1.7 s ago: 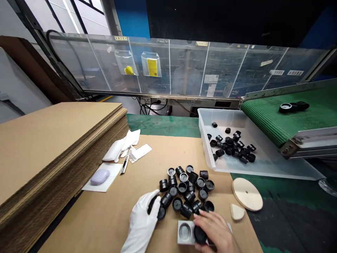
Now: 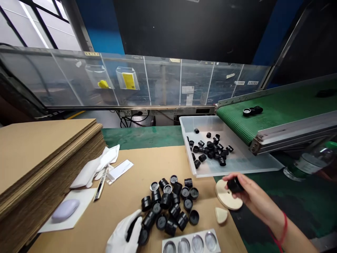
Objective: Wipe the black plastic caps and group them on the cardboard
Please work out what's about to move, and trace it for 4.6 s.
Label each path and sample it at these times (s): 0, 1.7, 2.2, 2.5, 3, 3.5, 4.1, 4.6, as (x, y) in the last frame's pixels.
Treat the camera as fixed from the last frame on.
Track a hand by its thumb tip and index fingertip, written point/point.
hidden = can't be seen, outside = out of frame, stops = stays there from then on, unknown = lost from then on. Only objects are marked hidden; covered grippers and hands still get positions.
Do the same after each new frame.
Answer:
black plastic cap: (234, 185) (185, 206) hidden hidden hidden hidden hidden hidden
black plastic cap: hidden hidden hidden (232, 155) outside outside stops
right hand: (235, 176)/(224, 181) (188, 218)/(184, 195) unknown

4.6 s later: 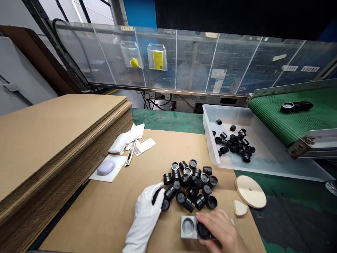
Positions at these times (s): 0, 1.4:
black plastic cap: (204, 229) (217, 229)
right hand: (203, 238)/(198, 218) (217, 235)/(212, 217)

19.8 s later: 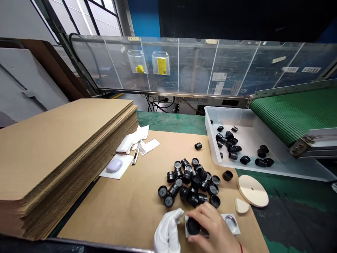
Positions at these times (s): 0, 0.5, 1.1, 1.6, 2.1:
black plastic cap: (193, 226) (194, 227) (193, 227) (193, 229) (207, 227)
right hand: (193, 238)/(187, 217) (193, 237)/(186, 219) (194, 243)/(186, 216) (195, 242)/(191, 219) (209, 233)/(203, 215)

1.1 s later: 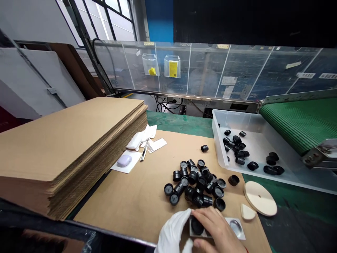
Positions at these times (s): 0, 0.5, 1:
black plastic cap: (197, 226) (198, 226) (212, 226)
left hand: (192, 228)/(188, 213) (198, 227)/(192, 213) (198, 237)/(192, 215)
right hand: (198, 241)/(191, 214) (200, 239)/(197, 217) (214, 232)/(209, 214)

